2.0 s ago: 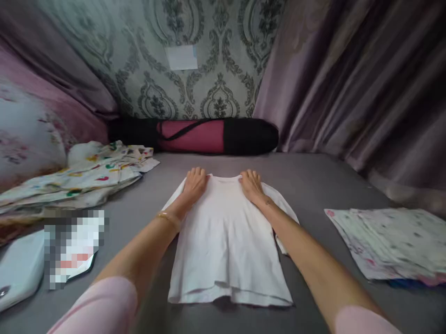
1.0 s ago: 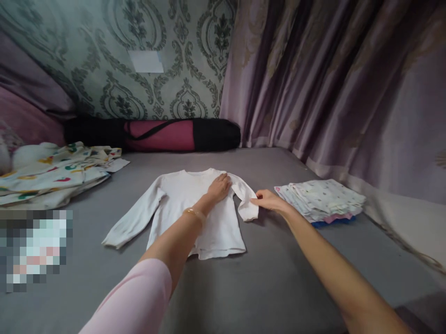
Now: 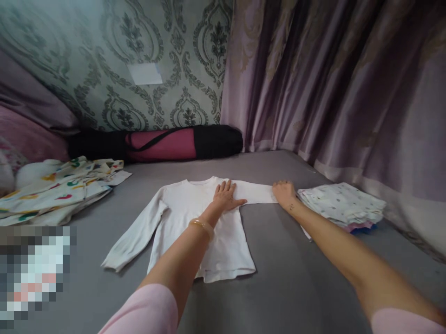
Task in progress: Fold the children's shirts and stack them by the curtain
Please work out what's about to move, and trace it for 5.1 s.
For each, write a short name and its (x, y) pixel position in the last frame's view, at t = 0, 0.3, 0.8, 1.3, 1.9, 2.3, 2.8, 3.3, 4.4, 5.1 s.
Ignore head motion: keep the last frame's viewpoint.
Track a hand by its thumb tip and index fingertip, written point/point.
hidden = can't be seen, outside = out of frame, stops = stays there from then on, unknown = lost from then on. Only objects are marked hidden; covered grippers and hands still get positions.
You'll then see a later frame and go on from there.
left hand: (247, 201)/(235, 184) (243, 200)/(235, 184) (245, 201)/(235, 184) (248, 201)/(235, 184) (169, 234)/(168, 231) (161, 267)/(146, 287) (139, 274)/(135, 265) (135, 280)/(130, 281) (132, 253)/(140, 242) (100, 207)/(99, 202)
right hand: (278, 187)/(275, 189) (248, 190)/(245, 183) (248, 194)/(252, 186) (264, 195)/(264, 186) (239, 217)/(237, 211) (241, 250)/(249, 253) (244, 249)/(240, 239) (253, 266)/(246, 260) (249, 311)/(230, 279) (213, 260)/(205, 260)

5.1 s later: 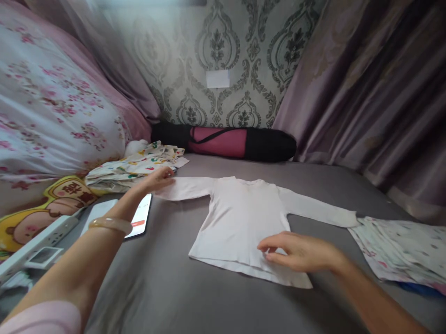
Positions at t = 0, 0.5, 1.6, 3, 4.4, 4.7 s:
left hand: (177, 183)/(174, 179) (176, 188)/(168, 188) (169, 177)/(166, 176) (211, 199)/(205, 201) (232, 252)/(233, 223) (242, 240)/(238, 220)
right hand: (271, 258)/(259, 255) (228, 187)/(222, 187) (209, 187)/(214, 179) (198, 250)/(198, 252) (292, 315)/(272, 280) (266, 238)/(268, 222)

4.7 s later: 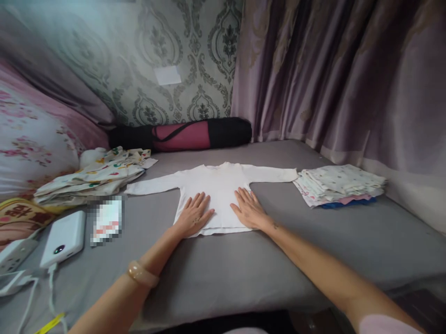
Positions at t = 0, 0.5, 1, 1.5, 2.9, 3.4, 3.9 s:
left hand: (214, 209)/(210, 196) (202, 217)/(196, 202) (204, 184)/(205, 187) (231, 170)/(231, 165) (249, 179)/(246, 166) (242, 173)/(238, 162) (207, 161)/(210, 164)
right hand: (231, 202)/(234, 191) (234, 215)/(236, 200) (254, 183)/(251, 187) (291, 172)/(288, 170) (255, 139)/(254, 139) (258, 142)/(259, 143) (248, 140)/(247, 141)

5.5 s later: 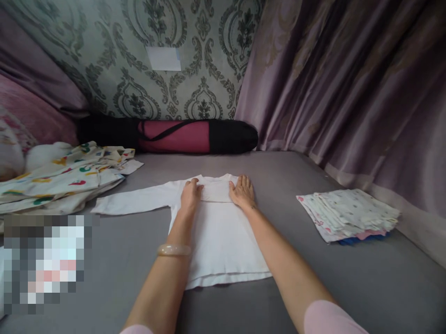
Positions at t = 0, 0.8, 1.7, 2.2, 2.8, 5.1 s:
left hand: (201, 186)/(199, 181) (191, 186)/(194, 187) (217, 197)/(214, 186) (218, 199)/(208, 185) (208, 195)/(204, 186) unknown
right hand: (231, 182)/(241, 177) (255, 171)/(252, 170) (220, 196)/(221, 185) (230, 195)/(236, 183) (237, 188)/(241, 178) (167, 194)/(172, 182)

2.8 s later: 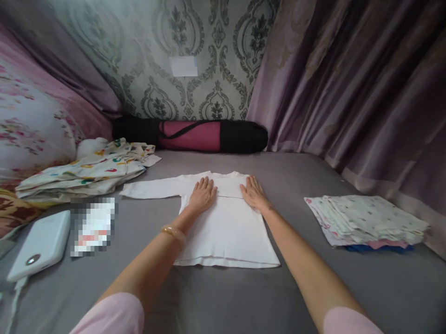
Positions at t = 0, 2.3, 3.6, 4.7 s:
right hand: (242, 185)/(248, 177) (179, 185)/(184, 176) (235, 179)/(234, 173) (211, 187)/(210, 179)

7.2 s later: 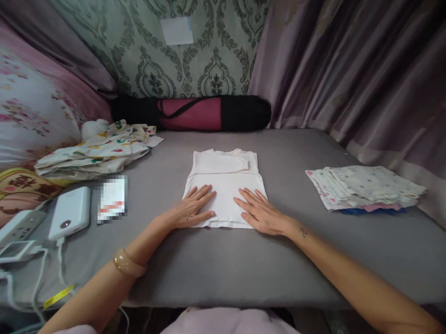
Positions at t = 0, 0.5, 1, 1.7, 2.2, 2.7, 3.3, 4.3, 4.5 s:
left hand: (213, 215)/(217, 193) (194, 212)/(201, 204) (192, 178)/(196, 170) (210, 164)/(207, 157) (216, 163)/(214, 154) (218, 168)/(212, 157) (207, 193)/(208, 180) (206, 225)/(218, 211) (189, 233)/(202, 219)
right hand: (243, 216)/(234, 200) (260, 222)/(249, 218) (245, 160)/(242, 161) (250, 162)/(248, 158) (237, 163)/(235, 156) (233, 169)/(230, 160) (239, 197)/(234, 184) (241, 241)/(226, 223) (264, 253)/(246, 234)

